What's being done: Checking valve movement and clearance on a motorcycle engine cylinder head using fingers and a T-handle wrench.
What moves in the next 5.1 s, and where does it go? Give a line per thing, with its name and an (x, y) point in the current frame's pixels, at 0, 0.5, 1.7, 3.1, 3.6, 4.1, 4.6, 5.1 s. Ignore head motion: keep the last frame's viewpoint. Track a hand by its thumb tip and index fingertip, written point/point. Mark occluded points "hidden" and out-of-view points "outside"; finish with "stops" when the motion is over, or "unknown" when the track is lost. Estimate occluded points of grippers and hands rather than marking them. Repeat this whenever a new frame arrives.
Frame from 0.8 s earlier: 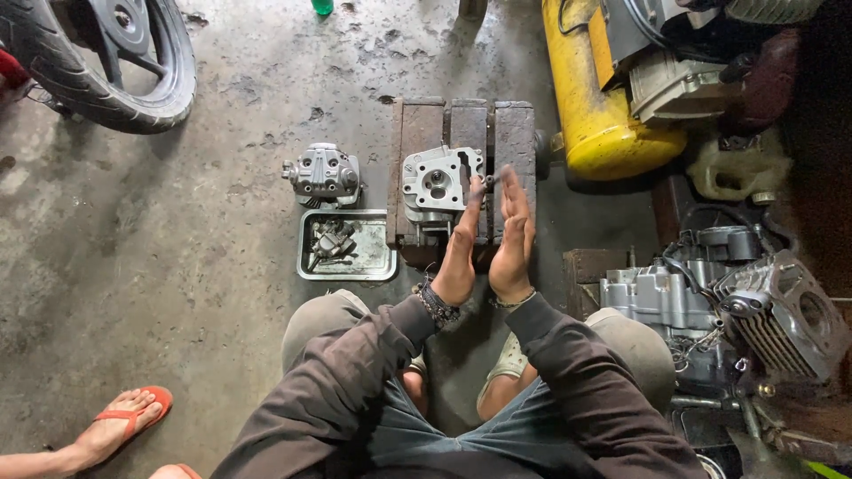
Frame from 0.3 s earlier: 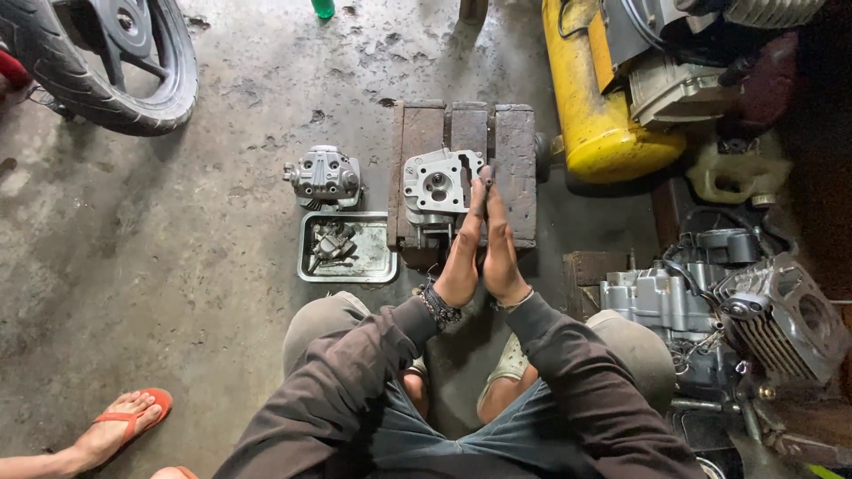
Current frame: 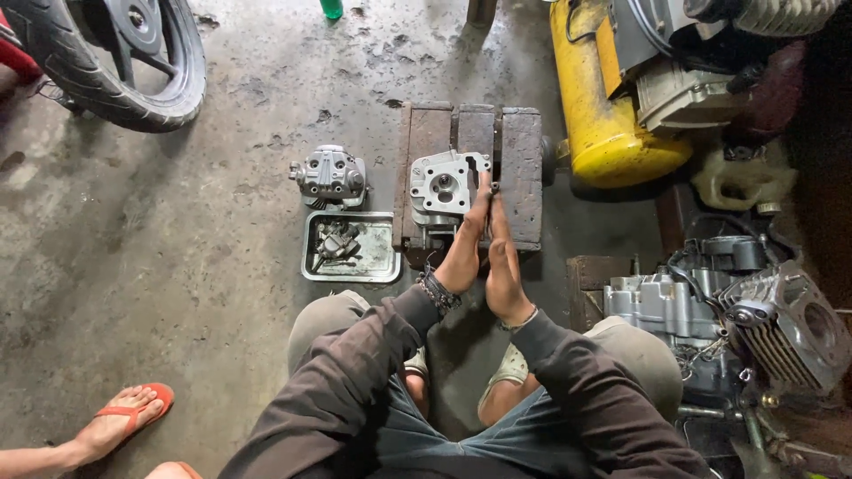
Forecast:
left hand: (460, 215)/(484, 175) (443, 229)/(472, 183) (449, 233)/(476, 198) (454, 234)/(469, 187) (450, 240)/(460, 187) (455, 237)/(466, 187) (451, 232)/(456, 175) (442, 218)/(455, 181)
right hand: (502, 237)/(493, 194) (551, 207)/(521, 171) (510, 228)/(500, 191) (517, 230)/(500, 192) (543, 219)/(527, 178) (538, 217)/(521, 177) (534, 219)/(515, 178) (524, 223)/(530, 181)

